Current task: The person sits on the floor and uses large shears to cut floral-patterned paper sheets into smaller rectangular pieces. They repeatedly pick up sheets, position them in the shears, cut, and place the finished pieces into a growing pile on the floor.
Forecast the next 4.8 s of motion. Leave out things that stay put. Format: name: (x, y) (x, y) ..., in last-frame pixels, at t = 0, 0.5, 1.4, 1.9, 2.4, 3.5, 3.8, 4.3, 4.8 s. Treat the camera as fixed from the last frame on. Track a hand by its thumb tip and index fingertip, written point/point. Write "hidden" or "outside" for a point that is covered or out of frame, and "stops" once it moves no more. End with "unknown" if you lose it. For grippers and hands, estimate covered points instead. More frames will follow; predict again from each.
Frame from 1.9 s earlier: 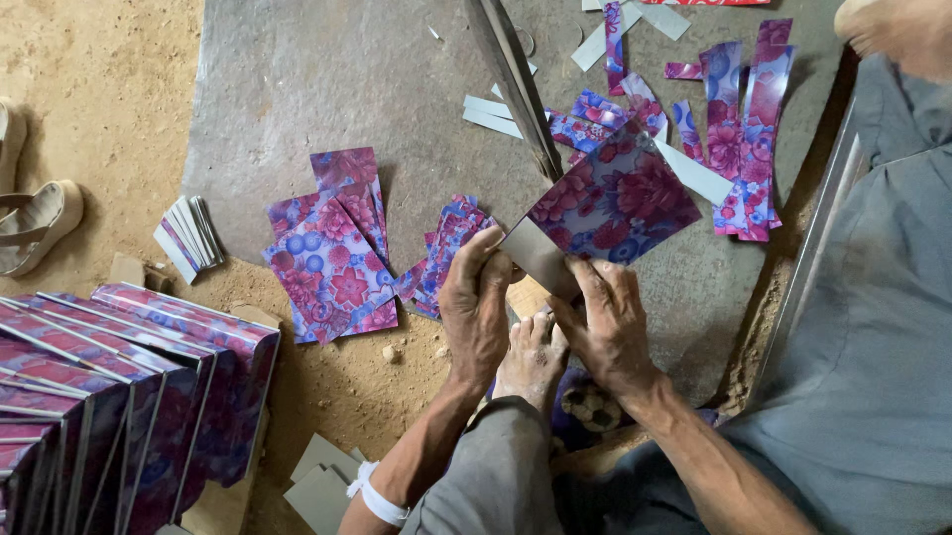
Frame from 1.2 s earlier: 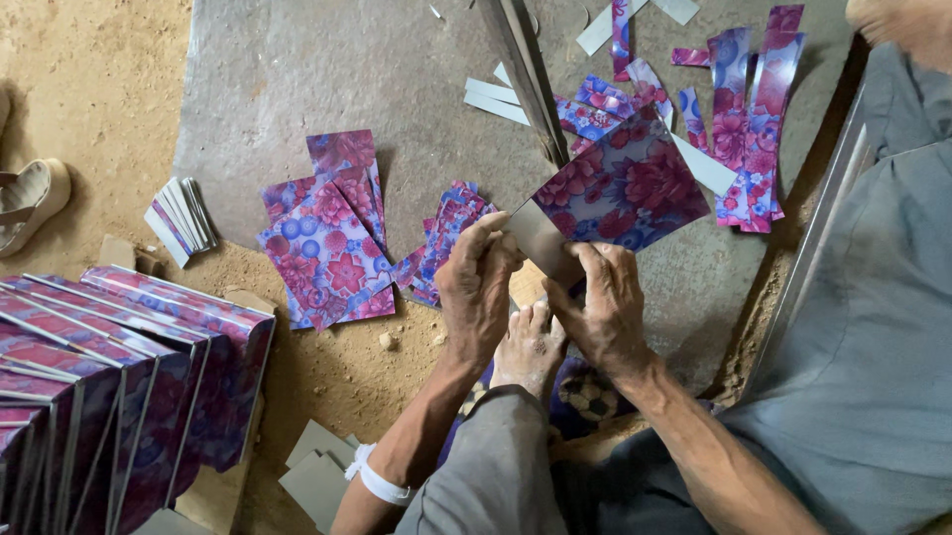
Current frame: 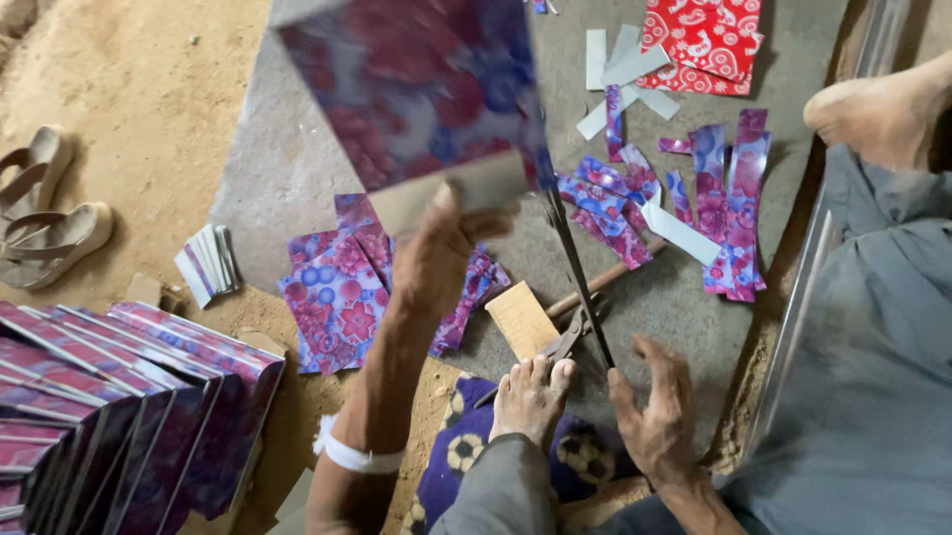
large metal shears: (556, 211) (557, 214) (554, 220) (553, 223) (552, 224) (552, 218) (557, 220) (563, 247) (548, 188)
grey rectangular template: (449, 193) (416, 90) (462, 168) (462, 168) (463, 171) (484, 218) (504, 261) (483, 285) (549, 264)
purple floral sheet: (409, 82) (375, 14) (417, 89) (412, 99) (416, 105) (446, 130) (470, 176) (480, 193) (649, 256)
left hand: (445, 204)/(482, 187) (412, 89)/(440, 74) (460, 168)/(485, 155) (460, 169)/(488, 159) (459, 170)/(486, 158) (484, 216)/(509, 204) (502, 258)/(522, 248) (485, 283)/(506, 276) (558, 275)/(525, 225)
right hand: (616, 376)/(643, 340) (602, 370)/(610, 340) (602, 380)/(607, 343) (595, 372)/(596, 355) (588, 363)/(590, 358) (586, 353)/(589, 351) (593, 369)/(596, 355) (605, 365)/(617, 340) (573, 326)/(563, 320)

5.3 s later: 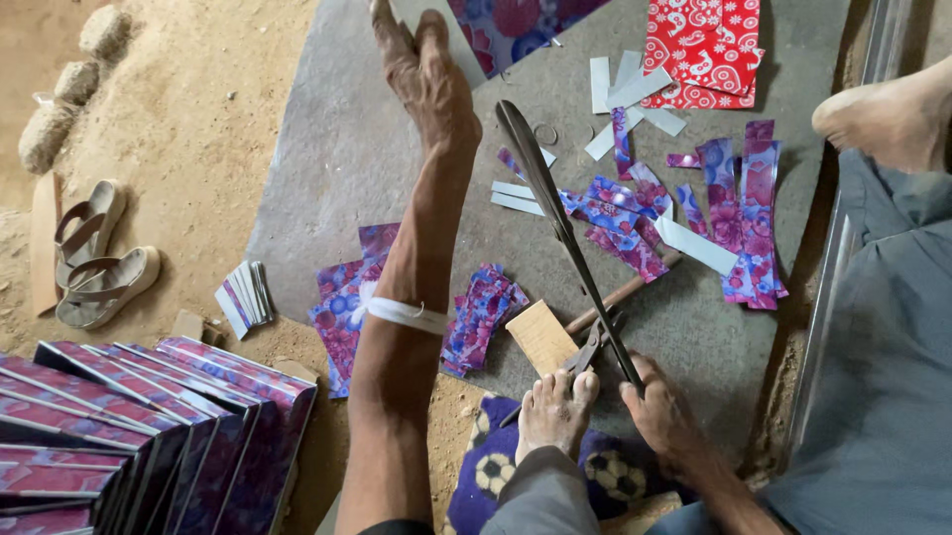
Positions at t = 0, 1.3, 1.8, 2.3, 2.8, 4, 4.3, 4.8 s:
grey rectangular template: (443, 30) (511, 175) (517, 186) (471, 300) (496, 305) (448, 53) (478, 124) (493, 145)
purple floral sheet: (521, 25) (592, 135) (586, 179) (583, 190) (631, 187) (493, 44) (553, 110) (567, 130)
purple floral strip: hidden hidden hidden (492, 299) (478, 313) stops
left hand: (430, 14)/outside (514, 181)/(464, 147) (518, 188)/(473, 148) (486, 307)/(453, 284) (483, 307)/(491, 299) (404, 12)/outside (462, 118)/(433, 76) (477, 142)/(451, 94)
right hand: (623, 382)/(623, 350) (620, 383)/(628, 351) (602, 361)/(616, 373) (605, 241)/(644, 194) (683, 206)/(682, 208) (614, 368)/(621, 349) (625, 387)/(627, 348) (619, 384)/(621, 359)

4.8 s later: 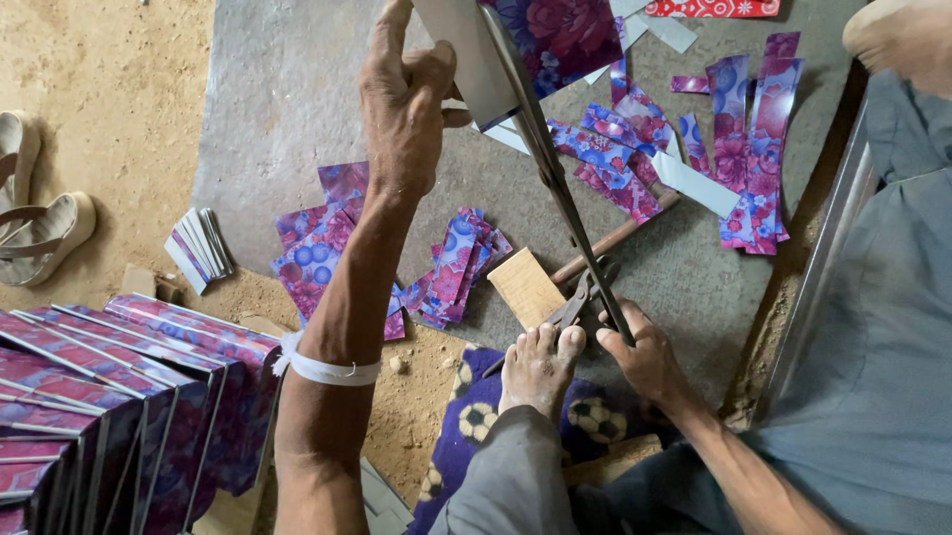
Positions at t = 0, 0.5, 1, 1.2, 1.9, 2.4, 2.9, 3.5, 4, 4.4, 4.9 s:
grey rectangular template: (467, 59) (479, 72) (490, 110) (491, 108) (515, 165) (529, 200) (521, 202) (466, 236) (433, 239) (439, 268) (447, 285)
purple floral sheet: (558, 40) (561, 59) (568, 87) (555, 84) (545, 134) (539, 167) (538, 173) (481, 208) (502, 164) stops
left hand: (446, 55)/outside (444, 54)/(421, 6) (480, 119)/(439, 64) (479, 125)/(439, 65) (500, 173)/(486, 123) (509, 204)/(518, 187) (506, 210)/(515, 198) (449, 244)/(457, 233) (419, 244)/(422, 246) (424, 268)/(425, 263) (434, 283)/(439, 275)
right hand: (605, 330)/(607, 304) (592, 314)/(597, 312) (602, 336)/(606, 315) (594, 322)/(598, 319) (592, 335)/(597, 321) (624, 367)/(620, 323) (630, 369)/(628, 321) (615, 351)/(615, 301) (618, 360)/(627, 314) (562, 199)/(577, 148) (529, 145)/(536, 124)

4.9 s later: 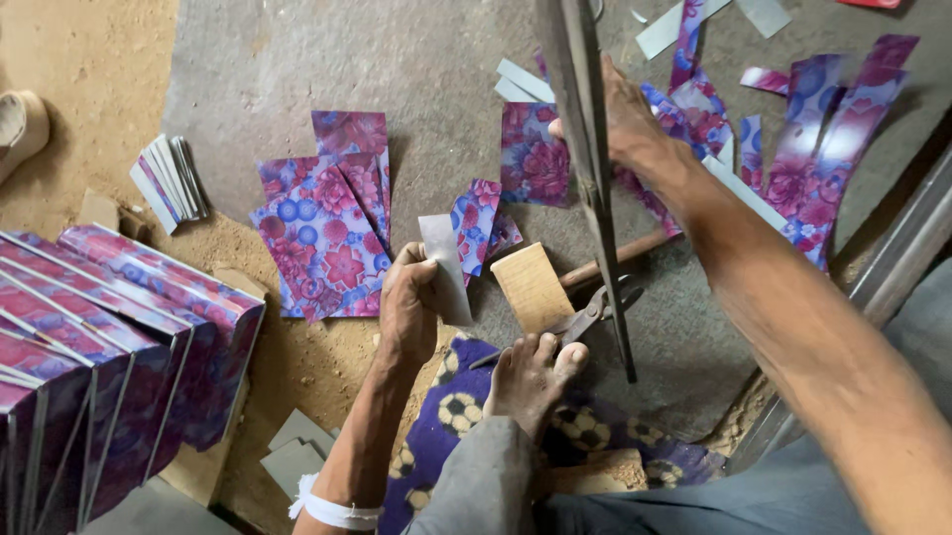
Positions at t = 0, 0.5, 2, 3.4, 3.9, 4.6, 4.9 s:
large metal shears: (592, 186) (592, 186) (590, 171) (590, 182) (610, 219) stops
grey rectangular template: (445, 269) (625, 300) outside (541, 87) (458, 232) (415, 235) (597, 251)
purple floral sheet: (534, 153) (757, 317) outside (598, 79) (581, 77) (619, 109) (640, 240)
purple floral strip: hidden hidden hidden hidden (478, 216) (460, 244) (460, 244)
left hand: (430, 265)/(437, 256) (615, 304)/(616, 246) outside (532, 76)/(487, 10) (472, 241)/(437, 206) (434, 245)/(429, 228) (619, 268)/(594, 194)
right hand: (559, 118)/(572, 93) (826, 284)/(841, 251) (618, 354)/(627, 308) (595, 304)/(599, 297) (629, 207)/(657, 180) (641, 129)/(638, 127) (665, 301)/(667, 259)

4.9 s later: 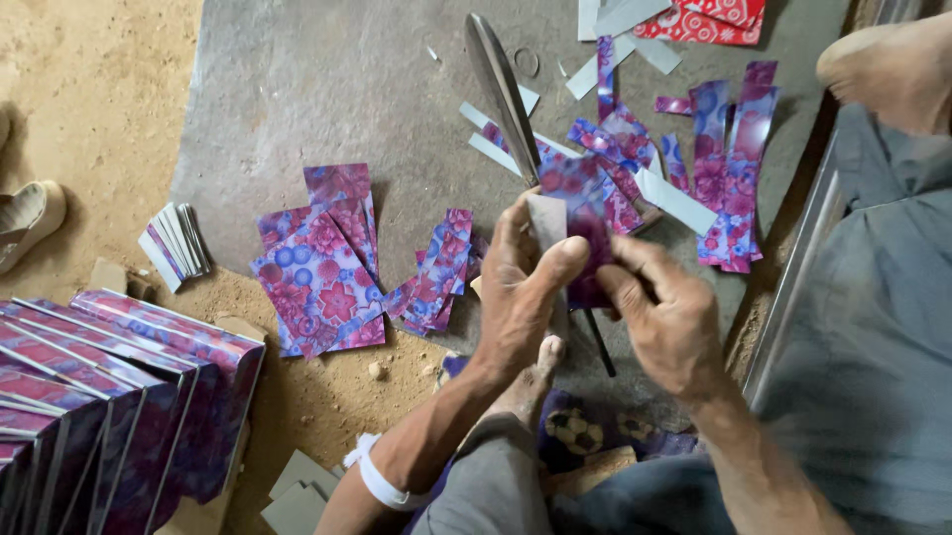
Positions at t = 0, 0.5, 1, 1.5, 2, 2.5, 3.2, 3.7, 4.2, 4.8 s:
large metal shears: (530, 166) (530, 166) (539, 192) (546, 190) (544, 191) (539, 180) (538, 185) (542, 185) (542, 191) (531, 150)
grey rectangular template: (549, 238) (556, 259) (502, 173) (451, 20) (466, 57) (462, 52) (486, 136) (406, 262) (278, 286) (328, 196)
purple floral sheet: (580, 223) (582, 258) (533, 175) (477, 14) outside hidden hidden (446, 262) (446, 262) hidden
purple floral sheet with blue circles: (315, 285) (315, 285) (315, 285) (315, 285) (315, 285) (315, 285) (315, 285) (315, 285) (325, 278) (442, 215)
left hand: (566, 246)/(541, 195) (555, 252)/(534, 201) (495, 174)/(445, 111) (451, 21)/outside (472, 61)/(411, 7) (467, 58)/(405, 1) (484, 145)/(438, 97) (416, 271)/(387, 260) (295, 285)/(271, 290) (369, 215)/(326, 199)
right hand: (610, 271)/(607, 239) (584, 336)/(594, 278) (578, 338)/(605, 284) (595, 341)/(600, 307) (590, 337)/(591, 312) (582, 319)/(580, 311) (576, 315)/(575, 315) (577, 328)/(573, 323) (574, 329)/(576, 324) (606, 322)/(609, 284)

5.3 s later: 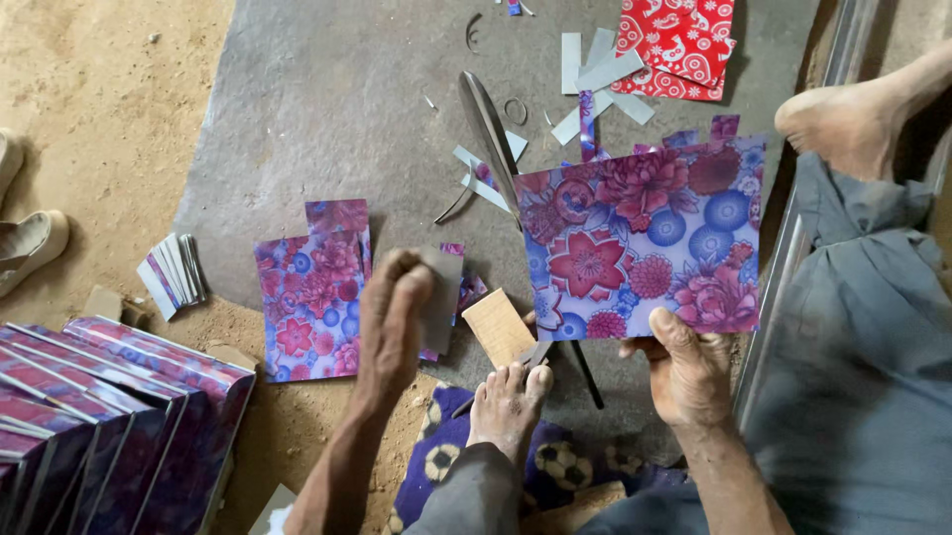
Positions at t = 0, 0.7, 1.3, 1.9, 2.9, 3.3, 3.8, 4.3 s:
large metal shears: (509, 190) (509, 190) (509, 190) (509, 190) (532, 225) (532, 229) (531, 226) (530, 220)
grey rectangular template: (437, 299) (510, 300) (503, 272) (509, 268) (398, 106) (437, 161) stops
purple floral sheet with blue circles: (640, 241) (601, 266) (564, 203) (572, 199) outside (391, 50) (390, 55) (384, 49)
left hand: (425, 269)/(430, 265) (474, 280)/(469, 261) (472, 273)/(456, 243) (480, 275)/(472, 242) (408, 102)/(430, 86) (446, 155)/(466, 144) stops
right hand: (664, 317)/(662, 310) (652, 320)/(654, 319) (527, 321)/(541, 292) (530, 316)/(540, 292) (578, 366)/(587, 341) (571, 366)/(580, 335) (571, 359)/(573, 353) (572, 357)/(571, 347)

